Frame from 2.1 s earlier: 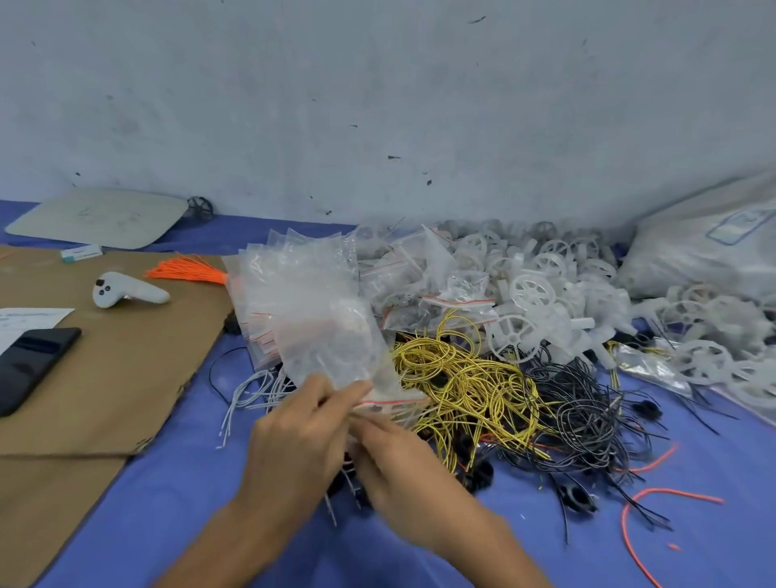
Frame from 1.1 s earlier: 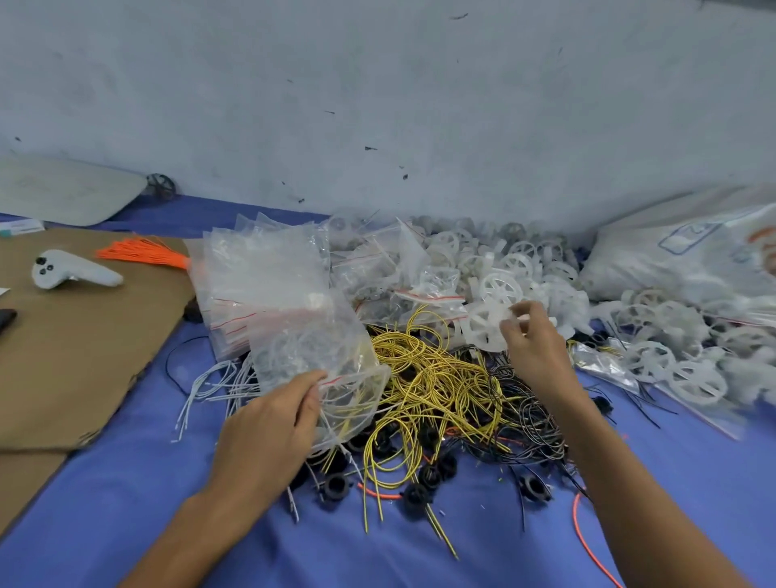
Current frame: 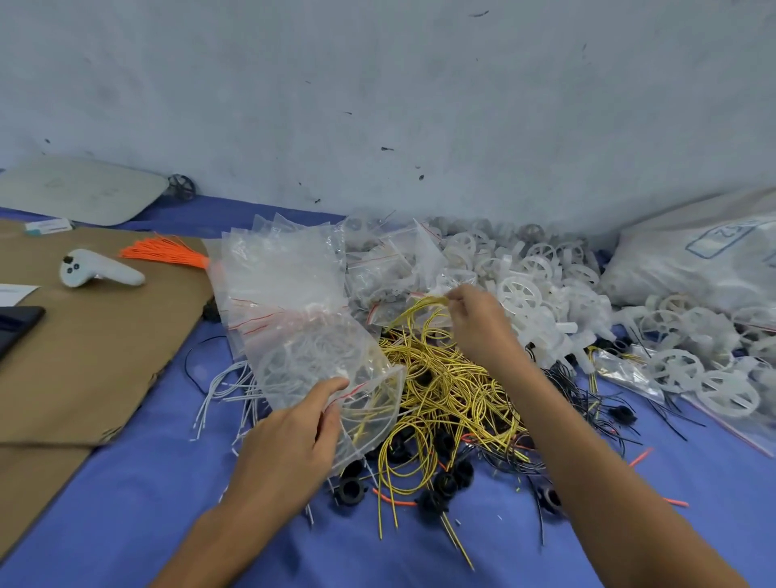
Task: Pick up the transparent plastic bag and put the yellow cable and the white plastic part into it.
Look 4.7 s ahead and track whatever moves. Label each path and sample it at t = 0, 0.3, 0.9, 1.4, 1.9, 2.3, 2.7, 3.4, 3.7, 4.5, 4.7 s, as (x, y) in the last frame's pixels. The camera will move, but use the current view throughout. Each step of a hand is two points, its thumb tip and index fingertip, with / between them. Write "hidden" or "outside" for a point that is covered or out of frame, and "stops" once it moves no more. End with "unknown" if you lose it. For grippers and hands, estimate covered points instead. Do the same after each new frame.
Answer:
transparent zip bag with red seal: (327, 376) (329, 377) (298, 385) (336, 372) (332, 273) (360, 365) (361, 369) (329, 361) (354, 349) (304, 305) (300, 303)
coiled yellow cable: (422, 318) (467, 370) (375, 376) (285, 381) (327, 331) (338, 352) (334, 351) (320, 352) (306, 351) (271, 349) (271, 347)
coiled black cable: hidden hidden hidden hidden (562, 430) (634, 391) (551, 396) (350, 382) (328, 373) (264, 349) (263, 349)
coiled white cable: hidden hidden hidden hidden hidden hidden hidden hidden hidden (326, 447) (347, 402)
left hand: (341, 402)/(352, 374) (344, 394)/(351, 360) (365, 409)/(397, 395) (345, 375)/(356, 357) (312, 186)/(332, 189) (378, 400)/(393, 377) (387, 386)/(394, 363) (371, 409)/(396, 371) (331, 328)/(345, 313) (284, 230)/(299, 233) (287, 226)/(303, 231)
right hand: (456, 299)/(446, 296) (471, 346)/(454, 341) unknown

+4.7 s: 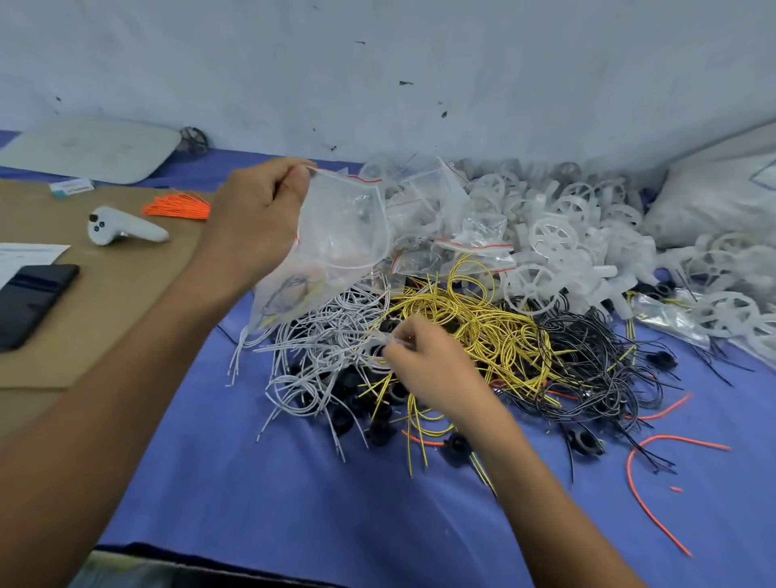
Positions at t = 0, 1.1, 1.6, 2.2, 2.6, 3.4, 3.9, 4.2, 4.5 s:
transparent zip bag with red seal: (321, 249) (337, 317) (370, 339) (361, 348) (352, 334) (353, 344) (363, 341) (348, 332) (349, 323)
coiled yellow cable: (295, 295) hidden hidden hidden (314, 335) (312, 318) (327, 320) (319, 321) hidden
coiled white cable: (373, 349) hidden hidden (323, 330) (329, 332) (321, 332) (334, 332) (332, 332) hidden
black plastic ring: hidden hidden hidden (525, 425) (475, 403) (324, 339) (347, 341) hidden hidden
white plastic wheel: (530, 287) (530, 287) (530, 287) (530, 287) (530, 287) (531, 290) (523, 346) (428, 416) (354, 321)
left hand: (302, 164)/(319, 171) (399, 331)/(413, 286) (357, 300)/(370, 274) (389, 335)/(396, 312) (402, 373)/(414, 321) (411, 381)/(408, 321) (432, 367)/(424, 320) (430, 363)/(432, 328) (418, 350)/(423, 314)

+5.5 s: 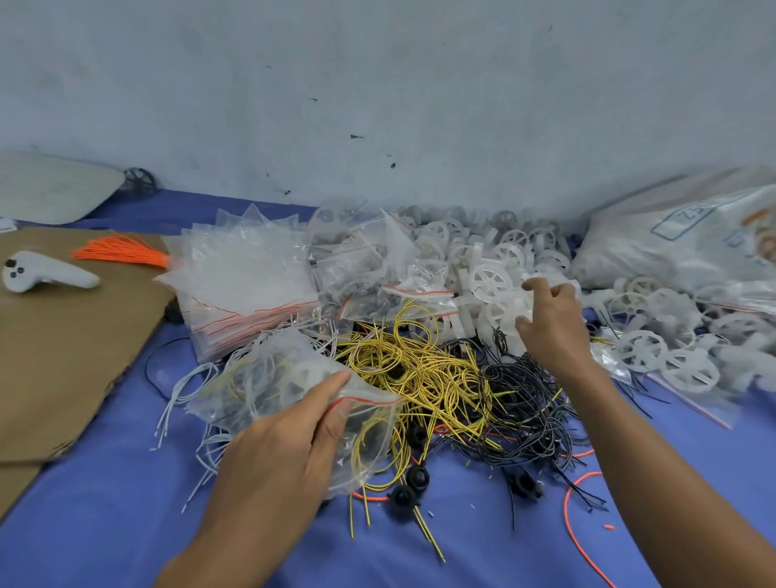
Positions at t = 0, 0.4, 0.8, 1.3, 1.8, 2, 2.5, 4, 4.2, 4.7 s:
transparent zip bag with red seal: (291, 394) (291, 395) (277, 389) (274, 389) (288, 366) (289, 364) (288, 385) (284, 381) (314, 407) (339, 370)
coiled yellow cable: hidden hidden (244, 382) (237, 379) (230, 375) (227, 374) (219, 369) hidden (230, 370) hidden
white plastic wheel: (552, 301) (533, 313) (380, 469) (288, 410) (288, 373) (288, 355) (275, 355) (265, 383) (286, 396) (305, 434)
small zip packet of parts: (418, 302) (418, 302) (418, 302) (418, 302) (418, 302) (418, 302) (410, 287) hidden (353, 408) (360, 423)
left hand: (348, 409)/(358, 370) (345, 401)/(351, 365) (366, 412)/(370, 373) (360, 412)/(375, 368) (320, 360)/(332, 325) (339, 370)/(355, 333) (320, 378)/(340, 343) (373, 426)/(383, 369) (335, 553)/(335, 440) (307, 396)/(301, 396)
right hand: (522, 320)/(526, 284) (525, 301)/(529, 310) (387, 465)/(385, 467) (340, 457)/(316, 471) (320, 393)/(313, 396) (329, 410)/(305, 406) (425, 306)/(408, 296) unknown

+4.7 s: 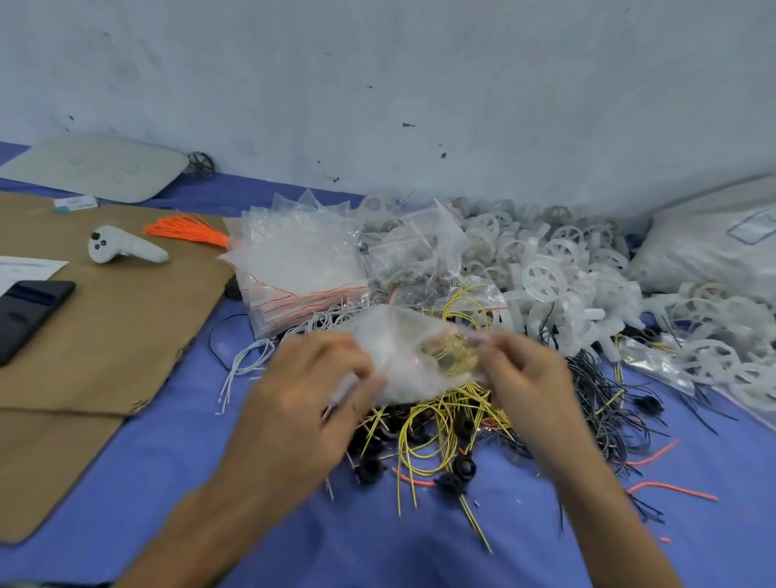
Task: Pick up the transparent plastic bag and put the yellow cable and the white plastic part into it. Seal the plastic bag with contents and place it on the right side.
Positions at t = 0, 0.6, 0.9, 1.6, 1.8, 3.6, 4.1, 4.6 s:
transparent zip bag with red seal: (400, 354) (421, 427) (422, 445) (410, 450) (406, 445) hidden hidden outside
white plastic wheel: (367, 412) (404, 476) (409, 476) (400, 475) (393, 476) hidden hidden hidden
small zip packet of parts: (422, 407) (438, 430) hidden hidden hidden hidden hidden hidden
left hand: (377, 375)/(369, 375) (344, 341)/(350, 331) (361, 346)/(363, 336) (341, 358)/(343, 352) (326, 360)/(329, 358) unknown
right hand: (480, 350)/(465, 348) (500, 336)/(503, 352) (386, 353)/(375, 317) (391, 362)/(399, 361) (452, 362)/(460, 361) unknown

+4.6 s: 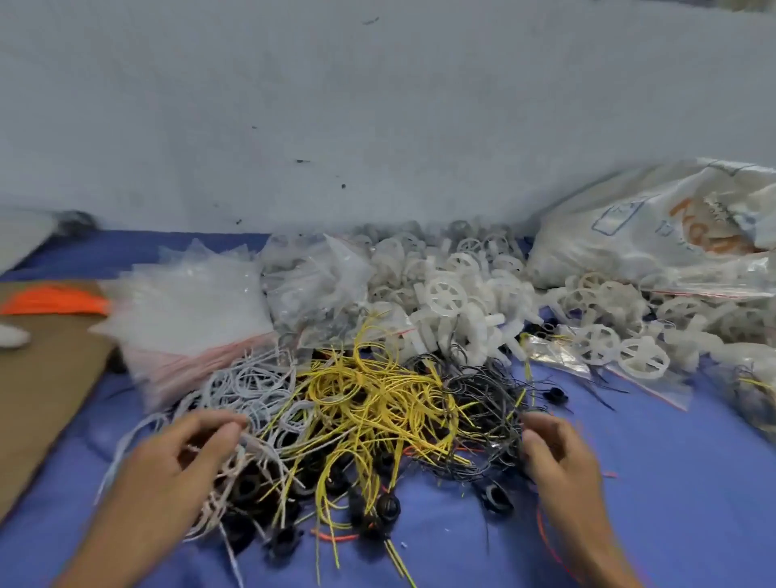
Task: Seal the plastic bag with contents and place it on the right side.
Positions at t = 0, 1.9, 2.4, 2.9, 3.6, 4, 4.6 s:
transparent zip bag with red seal: (188, 313) (294, 440) (278, 425) (264, 411) (279, 373) (316, 376) (301, 382)
coiled yellow cable: hidden hidden hidden hidden (415, 318) (368, 447) (325, 387)

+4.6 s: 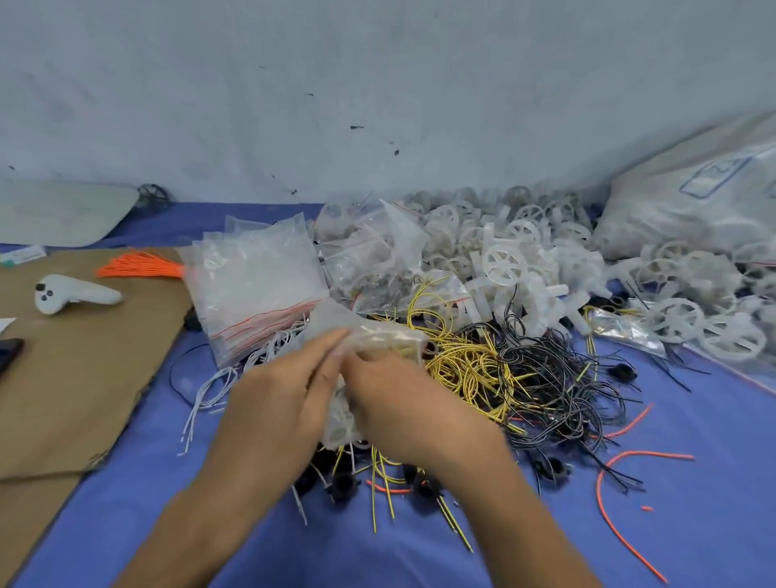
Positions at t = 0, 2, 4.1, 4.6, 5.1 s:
transparent zip bag with red seal: (358, 346) (377, 370) (371, 365) (369, 372) (387, 388)
coiled yellow cable: (386, 349) (367, 352) (382, 347) (372, 348) (382, 365)
coiled black cable: hidden (369, 346) hidden (368, 349) (371, 361)
left hand: (341, 357)/(352, 328) (323, 332)/(333, 341) (333, 455)/(375, 398) (346, 429)/(368, 376) (357, 510)/(413, 458)
right hand: (351, 391)/(336, 375) (365, 444)/(357, 399) (366, 361)/(343, 347) (483, 474)/(468, 464) (535, 482)/(538, 452)

